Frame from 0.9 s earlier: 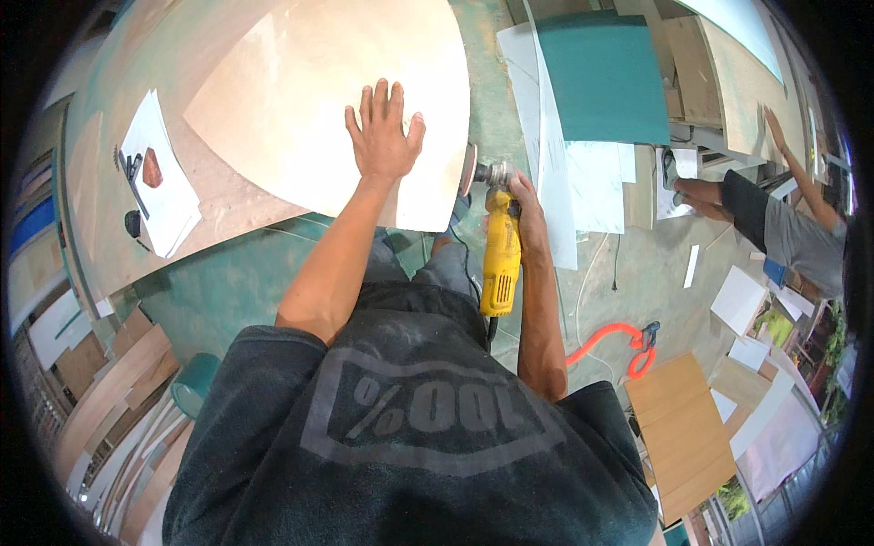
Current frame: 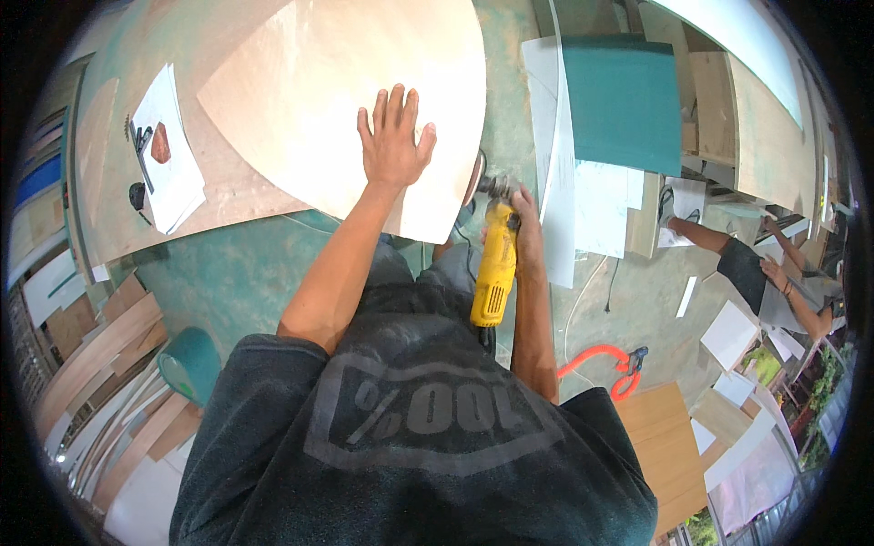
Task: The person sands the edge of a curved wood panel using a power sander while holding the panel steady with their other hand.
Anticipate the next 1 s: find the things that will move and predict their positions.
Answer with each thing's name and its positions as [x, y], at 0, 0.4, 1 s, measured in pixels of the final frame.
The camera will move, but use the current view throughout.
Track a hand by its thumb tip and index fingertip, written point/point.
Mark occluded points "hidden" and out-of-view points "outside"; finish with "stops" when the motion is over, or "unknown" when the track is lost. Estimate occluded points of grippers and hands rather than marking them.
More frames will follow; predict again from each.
yellow angle grinder with sanding disc: [496, 254] [504, 241] [513, 224]
right hand: [516, 195]/[512, 184] [521, 177]/[517, 168] [524, 161]/[520, 151]

